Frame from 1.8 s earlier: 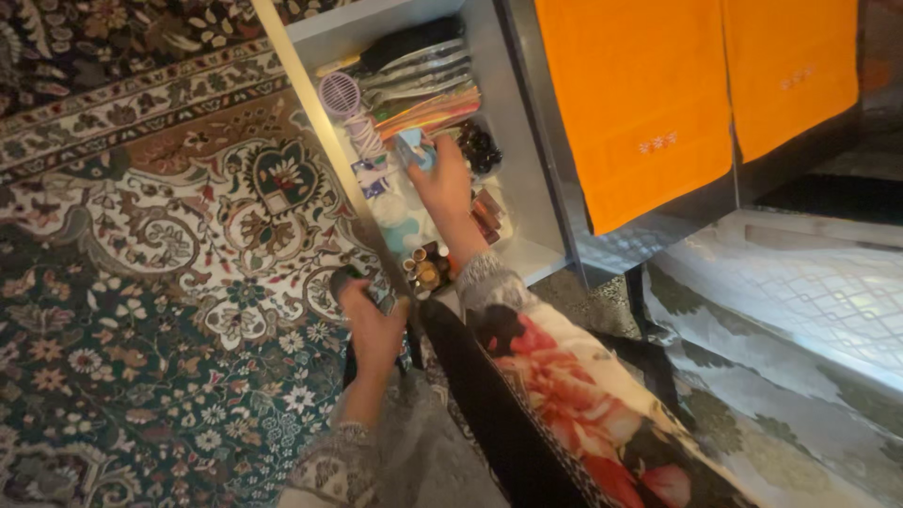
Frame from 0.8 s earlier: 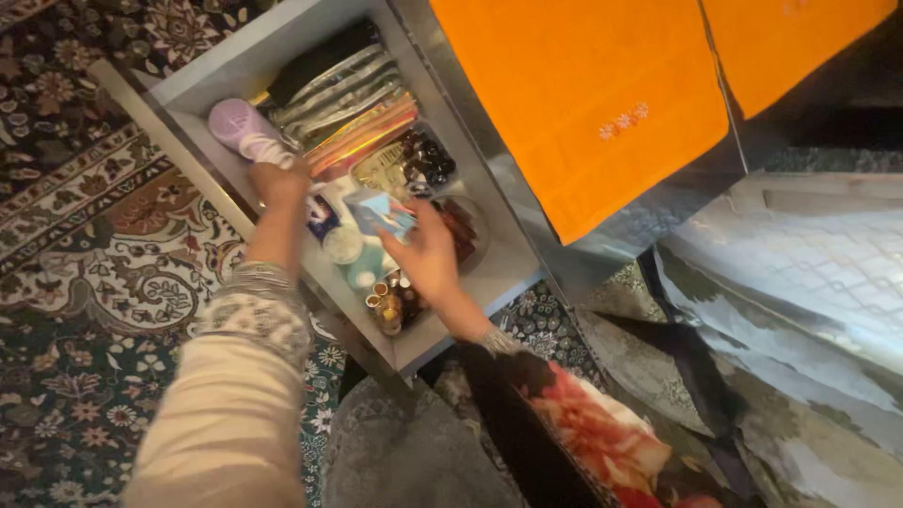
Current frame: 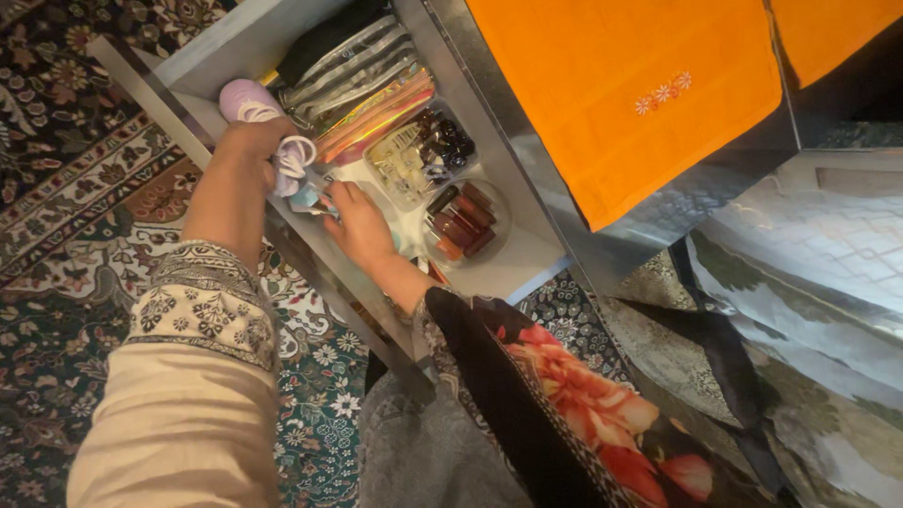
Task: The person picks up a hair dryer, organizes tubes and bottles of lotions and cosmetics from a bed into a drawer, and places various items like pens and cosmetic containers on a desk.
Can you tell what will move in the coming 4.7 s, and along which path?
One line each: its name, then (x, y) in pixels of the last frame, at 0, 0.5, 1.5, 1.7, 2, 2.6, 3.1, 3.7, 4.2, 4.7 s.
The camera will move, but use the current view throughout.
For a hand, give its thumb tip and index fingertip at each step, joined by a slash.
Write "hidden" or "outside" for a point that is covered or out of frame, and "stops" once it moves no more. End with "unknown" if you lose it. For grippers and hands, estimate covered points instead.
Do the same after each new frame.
lilac hair dryer with wrapped cord: (261, 123) (272, 115) (270, 125) (276, 123) (273, 126) (273, 124) (285, 133) (285, 133) (285, 133) hidden
small light blue box: (309, 198) hidden hidden hidden hidden hidden (287, 175) (287, 175) hidden hidden
left hand: (298, 129)/(292, 132) (312, 148)/(281, 128) (313, 149)/(269, 132) (319, 146)/(278, 139) (322, 157)/(275, 150) (325, 152)/(275, 148) (307, 290)/(233, 284) (275, 449)/(218, 460) outside outside
right hand: (327, 220)/(333, 191) (333, 187)/(312, 174) (319, 213)/(324, 170) (365, 215)/(367, 185) (358, 216)/(359, 186) (364, 226)/(362, 182) (430, 245)/(441, 270) (447, 343)/(425, 312) outside outside

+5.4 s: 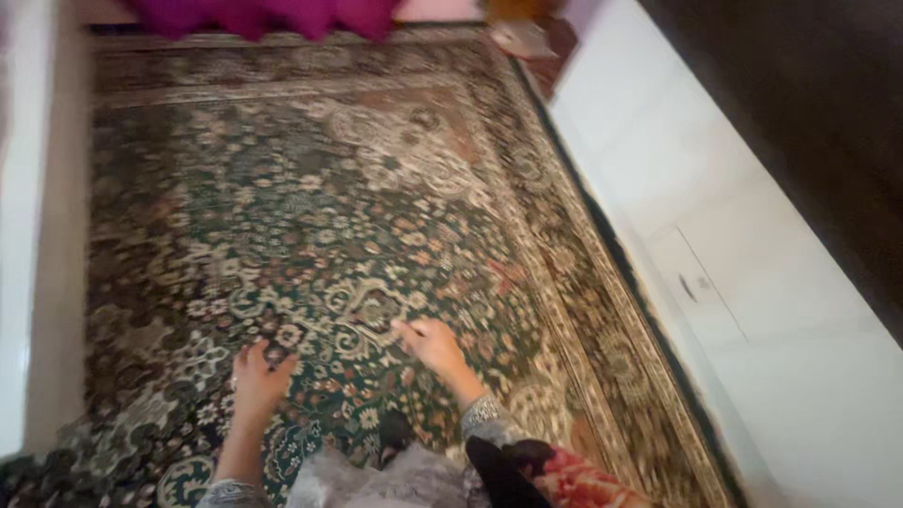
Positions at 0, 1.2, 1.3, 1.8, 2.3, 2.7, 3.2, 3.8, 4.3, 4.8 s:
left hand: (295, 361)/(265, 340) (86, 195)/(55, 200) (69, 165)/(32, 171) (6, 57)/outside outside outside outside outside outside outside
right hand: (396, 330)/(400, 345) (144, 91)/(144, 85) (114, 47)/(117, 44) outside outside outside outside outside outside outside

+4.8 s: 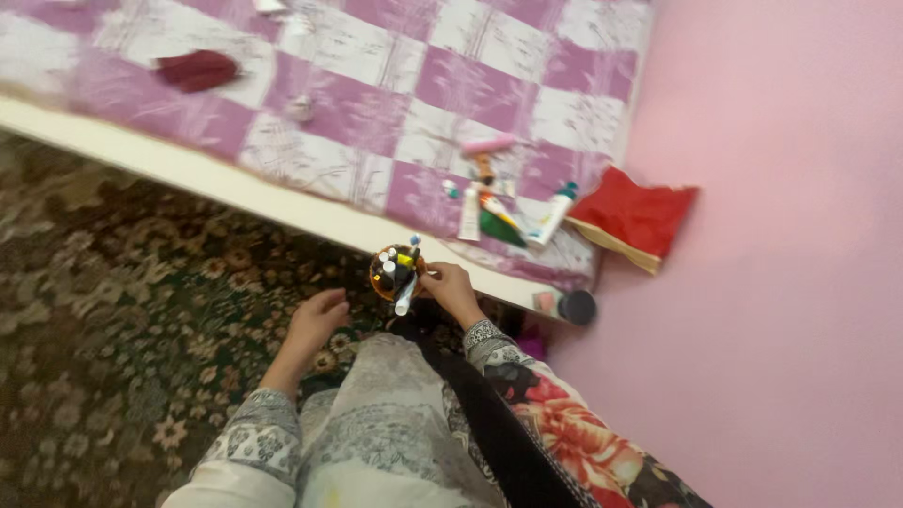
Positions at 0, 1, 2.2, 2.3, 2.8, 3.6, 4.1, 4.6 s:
orange cup of pens and brushes: (397, 272) outside outside outside outside hidden hidden hidden
left hand: (345, 304)/(342, 290) outside outside outside outside unknown
right hand: (423, 278)/(420, 271) outside outside outside outside outside outside unknown

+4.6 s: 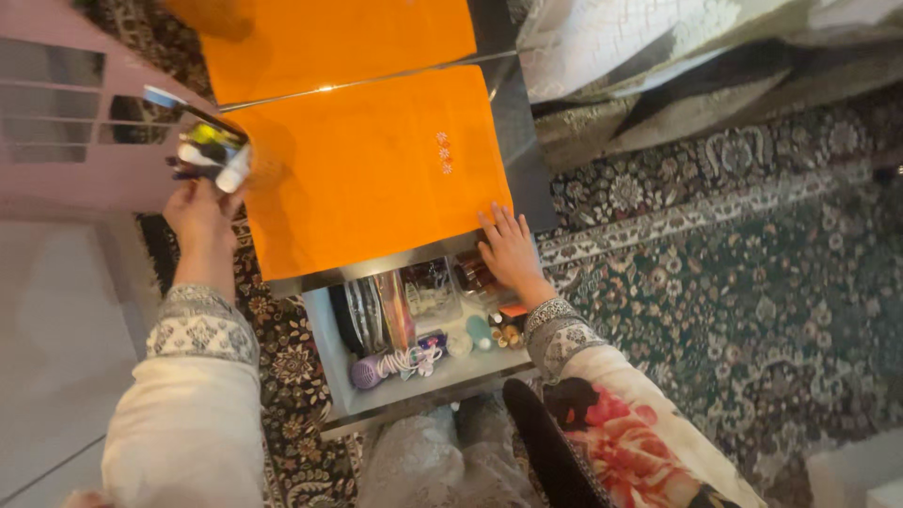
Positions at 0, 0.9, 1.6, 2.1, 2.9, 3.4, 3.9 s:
orange cup of pens and brushes: (226, 155) (221, 125) hidden hidden hidden hidden hidden
left hand: (208, 174)/(209, 166) (211, 155)/(218, 150) (593, 343)/(588, 304) (795, 507)/(781, 486) outside outside outside
right hand: (482, 245)/(483, 211) (507, 313)/(522, 282) (684, 487)/(709, 462) outside outside outside outside

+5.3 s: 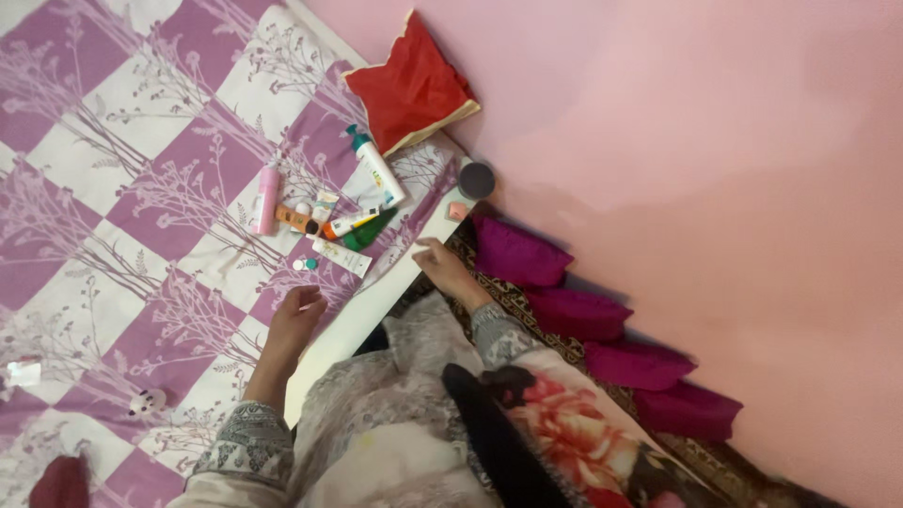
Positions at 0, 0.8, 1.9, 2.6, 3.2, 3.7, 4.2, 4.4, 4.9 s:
white lotion bottle with teal pump: (377, 168) (370, 170) outside outside outside outside outside hidden hidden
left hand: (321, 302)/(317, 290) (326, 249)/(298, 244) outside outside outside outside outside outside outside
right hand: (415, 259)/(413, 245) (376, 204)/(368, 193) outside outside outside outside outside outside unknown

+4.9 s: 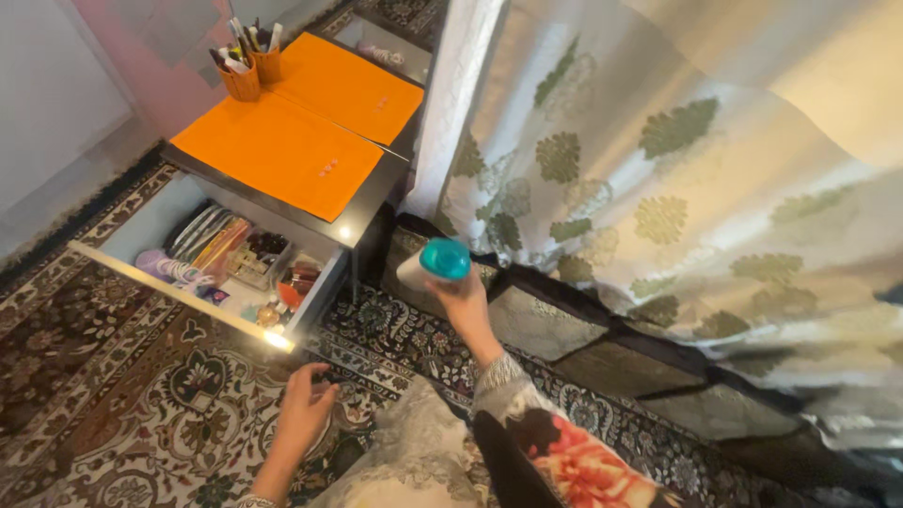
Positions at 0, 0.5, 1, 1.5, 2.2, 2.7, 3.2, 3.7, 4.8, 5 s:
white lotion bottle with teal pump: (433, 267) (407, 134) (399, 127) (395, 122) (396, 127) (396, 127) hidden hidden hidden hidden
left hand: (333, 389)/(322, 368) (328, 309)/(321, 305) (346, 283)/(337, 283) (342, 278)/(337, 279) (278, 410)/(224, 461) outside outside outside unknown
right hand: (426, 284)/(446, 259) (402, 154)/(418, 141) (395, 147)/(409, 134) (391, 143)/(408, 131) (301, 261)/(283, 238) (189, 477)/(149, 485) outside outside unknown

